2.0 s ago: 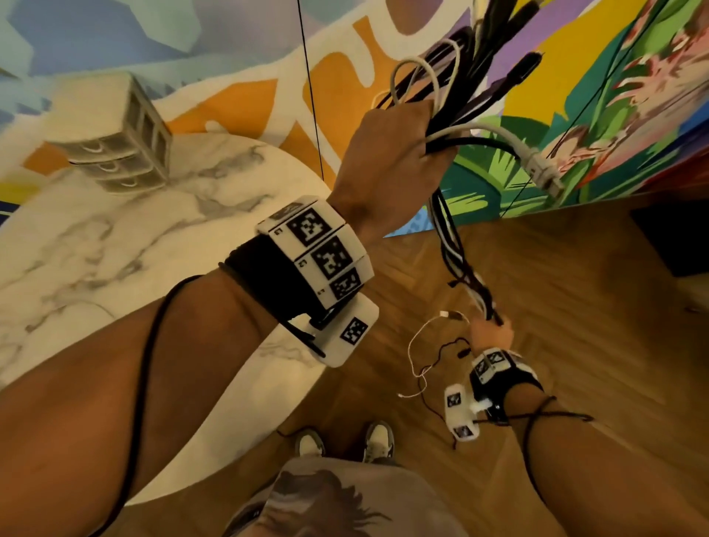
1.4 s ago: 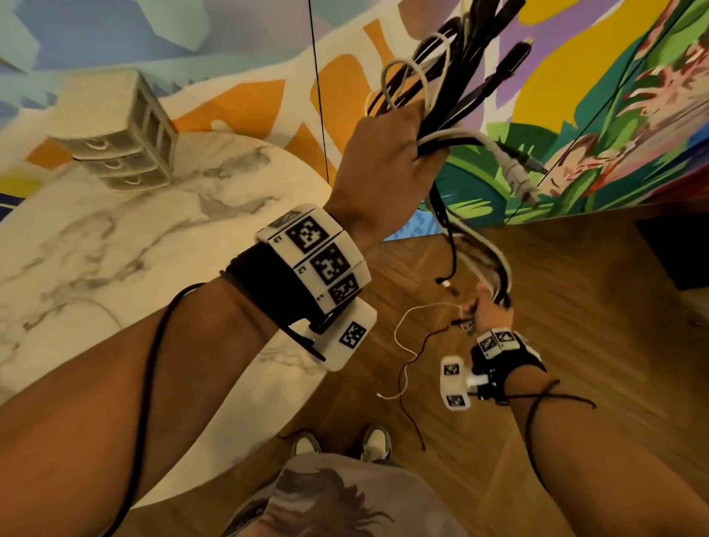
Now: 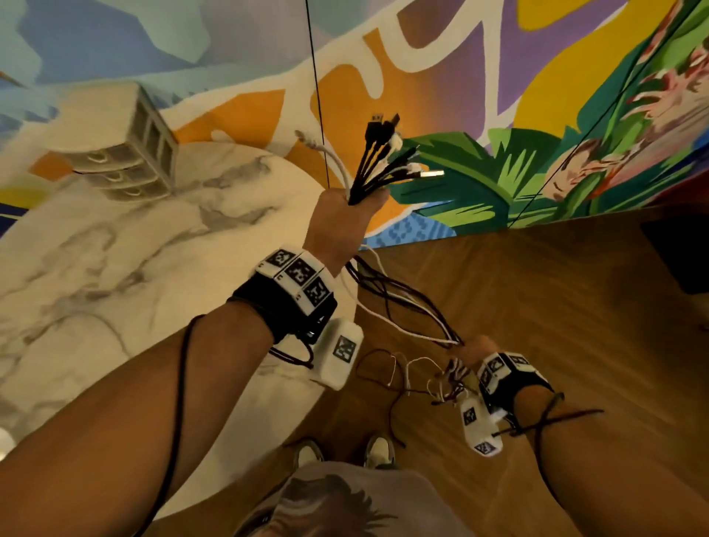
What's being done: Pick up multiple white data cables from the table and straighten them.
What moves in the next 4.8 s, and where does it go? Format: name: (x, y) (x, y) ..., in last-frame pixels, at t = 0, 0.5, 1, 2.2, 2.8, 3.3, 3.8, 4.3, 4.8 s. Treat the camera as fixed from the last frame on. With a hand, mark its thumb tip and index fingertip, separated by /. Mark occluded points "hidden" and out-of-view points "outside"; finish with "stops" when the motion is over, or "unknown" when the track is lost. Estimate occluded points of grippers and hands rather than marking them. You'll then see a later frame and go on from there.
bundle of black and white data cables: (371, 271) (422, 237) (436, 264) (372, 346) (374, 341) (368, 341) (362, 341) (356, 342) (339, 330)
single white data cable: (120, 341) (120, 341) (120, 341) (120, 341) (249, 354) (243, 348) (243, 364) (256, 378) (283, 346)
left hand: (384, 187)/(363, 219) (429, 252)/(439, 237) (434, 291)/(439, 289) (389, 273)/(382, 250) (255, 355)/(250, 350) (272, 362)/(267, 346) (161, 348)/(145, 350) (202, 360)/(189, 364) (312, 359)/(303, 356)
right hand: (446, 355)/(458, 363) (415, 277)/(397, 242) (415, 217)/(443, 247) (356, 302)/(345, 291) (358, 313)/(363, 318) (353, 319)/(366, 329) (344, 319)/(356, 328) (337, 323)/(347, 335) (316, 300)/(307, 323)

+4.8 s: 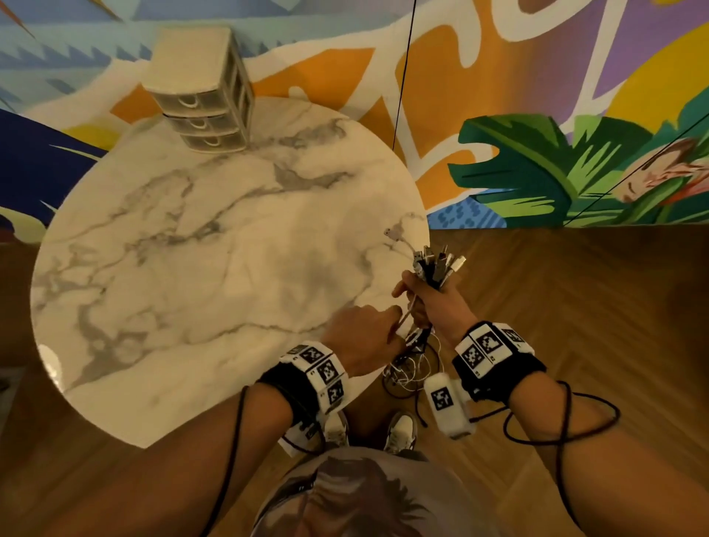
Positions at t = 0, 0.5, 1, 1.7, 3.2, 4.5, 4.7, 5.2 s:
bundle of black and white data cables: (428, 304) (444, 303) (483, 296) (532, 244) (532, 260) (534, 130) (539, 119) (571, 166)
single white data cable: (408, 310) (428, 257) (451, 316) hidden hidden hidden hidden hidden
left hand: (398, 329)/(386, 325) (424, 238)/(423, 248) (491, 257)/(476, 271) (554, 234)/(558, 240) (557, 278)/(537, 296) (635, 66)/(579, 112) (651, 33)/(589, 86) (603, 171)/(585, 194)
right hand: (406, 271)/(396, 293) (423, 273)/(407, 294) (463, 268)/(463, 278) (528, 199)/(505, 215) (522, 295)/(539, 320) (519, 333)/(536, 358) (526, 314)/(529, 342) (519, 299)/(544, 260)

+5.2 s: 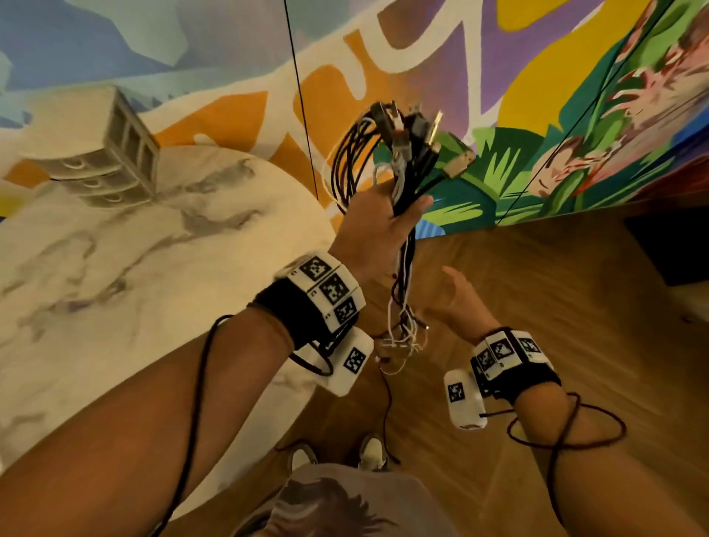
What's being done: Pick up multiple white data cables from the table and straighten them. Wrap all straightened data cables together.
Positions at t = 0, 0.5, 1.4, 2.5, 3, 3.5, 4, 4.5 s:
bundle of black and white data cables: (399, 194) (404, 214) (409, 230) (368, 260) (364, 264) (359, 282) (356, 284) (348, 285)
left hand: (428, 194)/(413, 218) (396, 218)/(379, 243) (424, 239)/(421, 258) (399, 247)/(403, 233) (394, 258)/(387, 253) (384, 265)/(379, 273) (377, 274)/(378, 282) (378, 263)/(383, 274)
right hand: (419, 313)/(440, 271) (432, 252)/(432, 271) (424, 156)/(403, 160) (408, 140)/(350, 169) (402, 138)/(353, 157) (338, 189)/(335, 212) (348, 169)/(328, 199) (336, 161)/(316, 175)

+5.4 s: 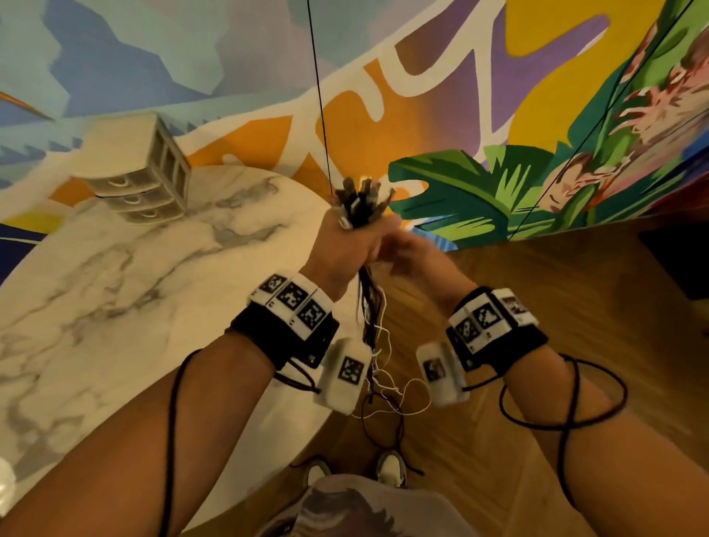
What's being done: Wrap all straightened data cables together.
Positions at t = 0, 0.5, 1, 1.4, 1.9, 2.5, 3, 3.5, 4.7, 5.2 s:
bundle of black and white data cables: (363, 260) (378, 218) (348, 241) (335, 252) (324, 262) (320, 259) (375, 328) (349, 281) (319, 251) (286, 235)
left hand: (394, 219)/(388, 225) (390, 154)/(381, 181) (305, 147)/(290, 176) (280, 139)/(259, 195) (297, 159)/(259, 206) (273, 155)/(259, 203) (365, 369)/(358, 357) (318, 311)/(312, 309) (342, 233)/(358, 239) (294, 193)/(290, 218)
right hand: (384, 252)/(366, 246) (369, 261)/(379, 245) (358, 276)/(365, 284) (381, 260)/(399, 298) (358, 278)/(361, 306) (339, 290)/(361, 312) (379, 266)/(401, 292) (382, 327)/(403, 312) (321, 256)/(359, 270) (280, 311)/(299, 326)

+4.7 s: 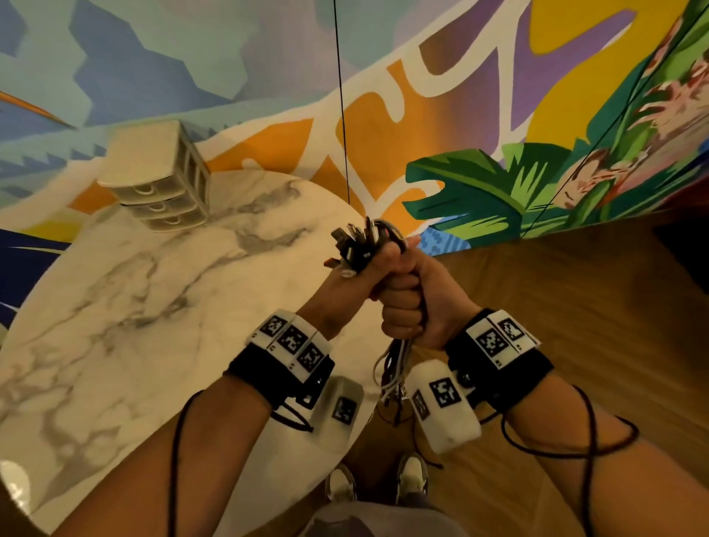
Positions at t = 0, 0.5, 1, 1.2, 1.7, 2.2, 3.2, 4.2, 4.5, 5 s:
bundle of black and white data cables: (377, 260) (341, 244) (345, 248) (341, 245) (339, 296) (351, 255) (374, 309) (325, 280) (329, 262) (320, 259)
left hand: (401, 242)/(411, 247) (350, 202)/(349, 227) (348, 220)/(334, 257) (337, 207)/(320, 249) (349, 278)/(314, 304) (364, 228)/(358, 258) (386, 332)/(363, 337) (328, 297)/(326, 297) (333, 255)/(336, 279) (346, 255)/(344, 244)
right hand: (385, 266)/(419, 280) (331, 321)/(355, 336) (338, 312)/(341, 312) (357, 310)/(366, 314) (430, 328)/(425, 336) (339, 342)/(356, 304) (386, 305)/(411, 326) (342, 265)/(349, 296) (343, 285)/(342, 294) (323, 301)/(324, 287)

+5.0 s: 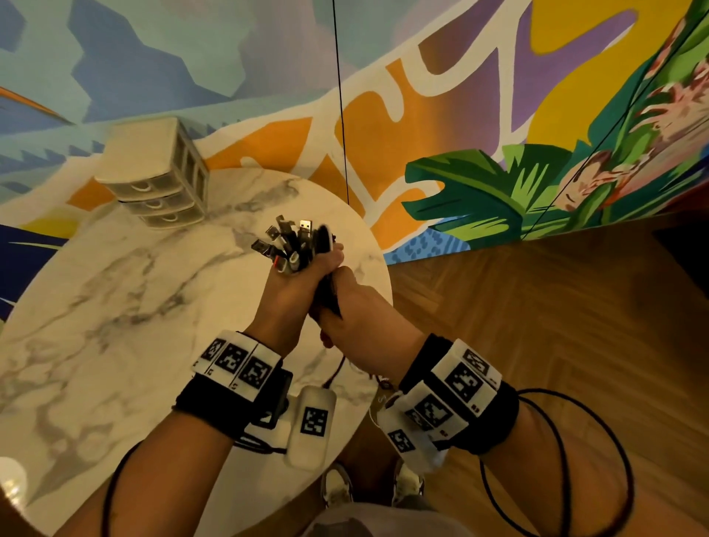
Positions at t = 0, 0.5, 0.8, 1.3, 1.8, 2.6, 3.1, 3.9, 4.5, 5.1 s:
bundle of black and white data cables: (312, 257) (339, 279) (337, 302) (360, 306) (351, 277) (337, 256) (331, 259) (335, 255) (329, 257) (307, 238)
left hand: (338, 253)/(337, 242) (355, 258)/(368, 266) (363, 310)/(356, 322) (365, 337)/(353, 342) (361, 299)/(360, 304) (359, 268)/(358, 271) (353, 252)/(360, 253) (359, 250)/(361, 240) (340, 264)/(347, 258) (335, 251)/(340, 251)
right hand: (314, 300)/(316, 285) (321, 358)/(319, 357) (385, 338)/(391, 347) (390, 313)/(402, 320) (375, 258)/(380, 290) (358, 247)/(361, 271) (364, 267)/(354, 271) (354, 276)/(352, 241) (348, 304)/(352, 235) (354, 269)/(334, 312)

